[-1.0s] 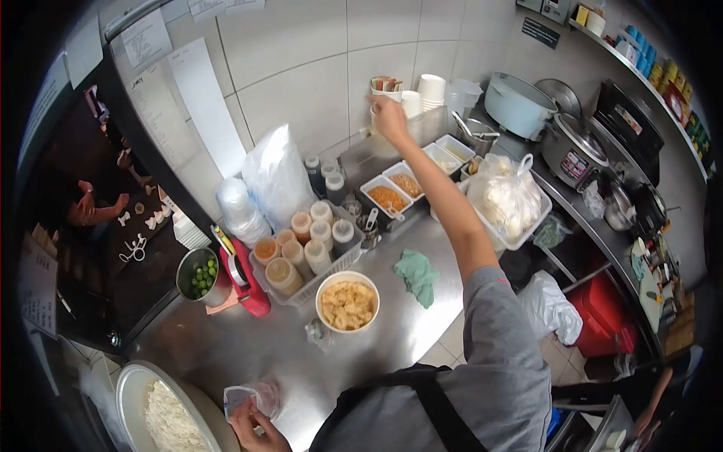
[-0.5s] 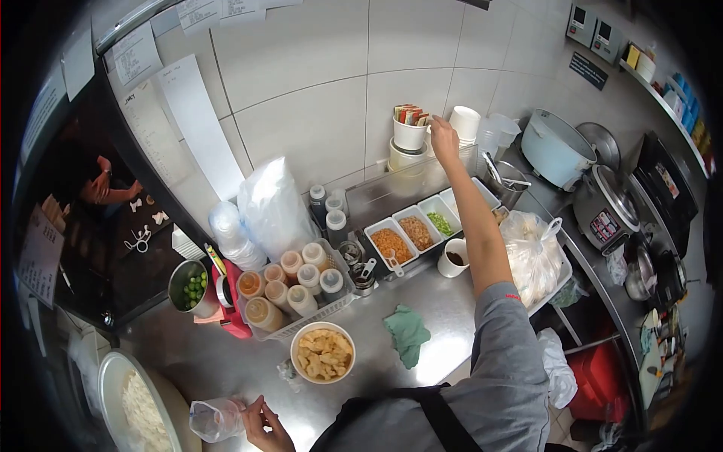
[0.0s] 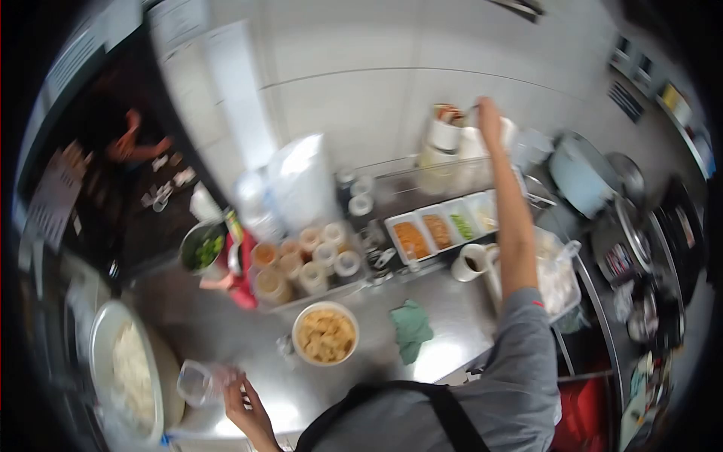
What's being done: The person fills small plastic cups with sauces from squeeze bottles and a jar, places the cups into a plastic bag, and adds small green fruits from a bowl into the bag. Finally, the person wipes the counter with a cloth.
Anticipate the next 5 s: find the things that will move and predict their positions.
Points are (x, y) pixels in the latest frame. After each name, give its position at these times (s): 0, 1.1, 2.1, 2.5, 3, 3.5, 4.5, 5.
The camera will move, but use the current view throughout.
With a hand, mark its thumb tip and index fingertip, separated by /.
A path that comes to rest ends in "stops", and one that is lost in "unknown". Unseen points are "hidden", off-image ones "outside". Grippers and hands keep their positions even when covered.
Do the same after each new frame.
small clear plastic bag: (204, 384) (187, 384) (193, 389) (191, 395) (191, 388) stops
handful of small green fruits: hidden hidden (169, 375) (205, 396) (198, 395) (190, 394) hidden hidden
left hand: (245, 384)/(244, 376) (191, 401)/(174, 375) (193, 405)/(175, 381) (195, 406)/(178, 381) (197, 399)/(179, 373) (197, 406)/(177, 380) (199, 400)/(179, 371) (197, 406)/(179, 381)
right hand: (480, 105)/(477, 101) (198, 386)/(198, 384) (176, 379)/(167, 375) (205, 392)/(205, 393) (205, 379)/(205, 372) (211, 251)/(210, 249) (208, 388)/(207, 385) (209, 393)/(208, 388)

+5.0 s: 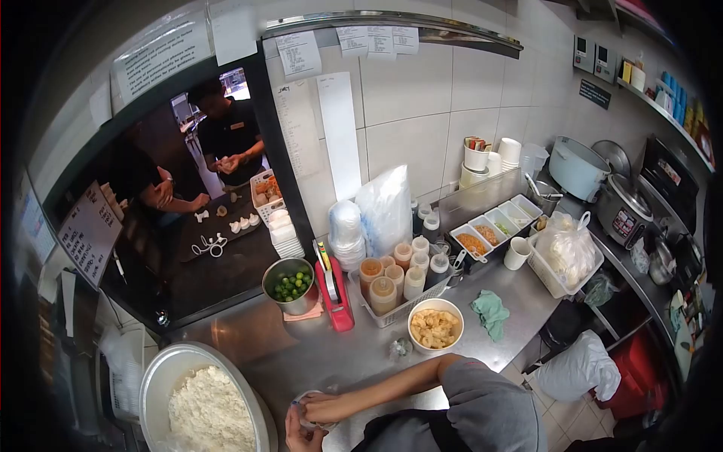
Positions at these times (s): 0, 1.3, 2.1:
left hand: (318, 431)/(296, 406) (334, 447)/(286, 423) (346, 410)/(327, 398)
right hand: (316, 421)/(313, 417) (324, 408)/(317, 391) (306, 419)/(300, 418)

